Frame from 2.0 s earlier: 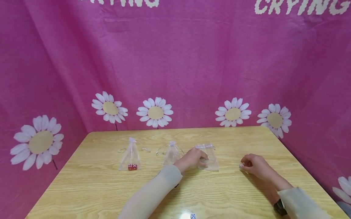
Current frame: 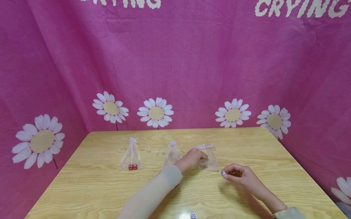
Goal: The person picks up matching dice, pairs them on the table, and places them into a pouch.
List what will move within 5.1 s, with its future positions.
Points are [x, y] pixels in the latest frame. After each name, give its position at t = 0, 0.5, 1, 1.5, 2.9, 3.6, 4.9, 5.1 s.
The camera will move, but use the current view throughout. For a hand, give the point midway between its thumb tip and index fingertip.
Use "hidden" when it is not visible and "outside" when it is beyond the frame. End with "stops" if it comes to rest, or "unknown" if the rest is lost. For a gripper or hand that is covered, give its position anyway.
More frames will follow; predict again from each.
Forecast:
white die: [223, 173] [207, 186] [202, 208] [202, 214] stops
sheer drawstring pouch: [208, 158] [208, 158] [208, 158] [208, 158] [206, 155] [206, 151] [198, 168] [199, 169]
left hand: [209, 161] [209, 161] [209, 161] [209, 161] [206, 155] [206, 152] [194, 169] [194, 168]
right hand: [223, 171] [208, 183] [201, 205] [201, 212] [203, 201] [207, 186] [203, 159] [203, 159]

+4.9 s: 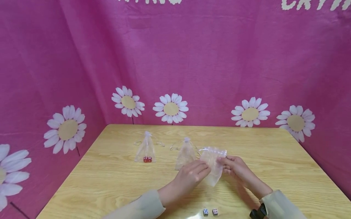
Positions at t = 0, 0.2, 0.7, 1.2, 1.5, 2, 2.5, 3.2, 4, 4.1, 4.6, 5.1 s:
sheer drawstring pouch: [213, 165] [214, 167] [206, 169] [203, 173] [197, 173] [192, 182] [189, 184] [190, 184] [191, 182] [191, 182] [190, 176] [193, 171]
left hand: [209, 166] [209, 166] [198, 145] [195, 155] [191, 160] [185, 171] [183, 174] [182, 176] [181, 176] [181, 175] [181, 170] [185, 167]
right hand: [218, 157] [217, 157] [213, 160] [209, 166] [205, 169] [206, 172] [204, 177] [202, 177] [216, 178] [216, 183] [211, 207] [213, 209]

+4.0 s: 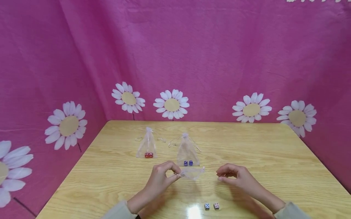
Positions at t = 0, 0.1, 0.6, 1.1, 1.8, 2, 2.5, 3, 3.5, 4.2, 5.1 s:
white die: [216, 206] [216, 206] [216, 206] [216, 206] [209, 157] [205, 158] [203, 160] [196, 175] [193, 169] [192, 168] [195, 177]
white die: [207, 206] [207, 206] [207, 206] [207, 206] [207, 206] [207, 206] [207, 206] [207, 206] [207, 206] [207, 205] [212, 156]
sheer drawstring pouch: [192, 177] [192, 177] [191, 171] [194, 167] [195, 163] [194, 164] [195, 164] [194, 167] [193, 160] [192, 158] [194, 168]
left hand: [182, 171] [182, 171] [183, 166] [186, 163] [191, 158] [191, 159] [191, 160] [190, 160] [189, 153] [188, 152] [190, 160]
right hand: [217, 173] [217, 178] [212, 201] [215, 203] [210, 154] [206, 156] [204, 158] [205, 155] [214, 160] [206, 203] [212, 155]

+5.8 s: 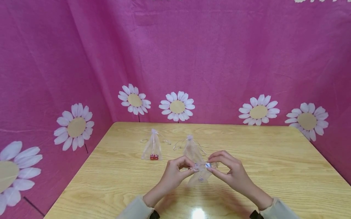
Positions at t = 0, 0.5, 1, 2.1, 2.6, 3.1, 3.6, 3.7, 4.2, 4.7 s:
white die: [201, 179] [202, 180] [203, 184] [208, 185] [211, 171] [215, 175] [232, 170] [233, 170] stops
white die: [208, 165] [197, 182] [199, 186] [202, 184] [205, 171] [211, 175] [227, 169] [229, 170] stops
sheer drawstring pouch: [200, 173] [201, 173] [199, 176] [201, 172] [203, 164] [208, 166] [227, 161] [228, 161] [228, 156] [227, 156]
left hand: [197, 165] [195, 165] [192, 165] [183, 154] [180, 151] [184, 149] [202, 146] [204, 146] [207, 137] [207, 136]
right hand: [209, 164] [213, 160] [212, 164] [221, 159] [229, 154] [239, 152] [255, 148] [257, 148] [253, 140] [249, 140]

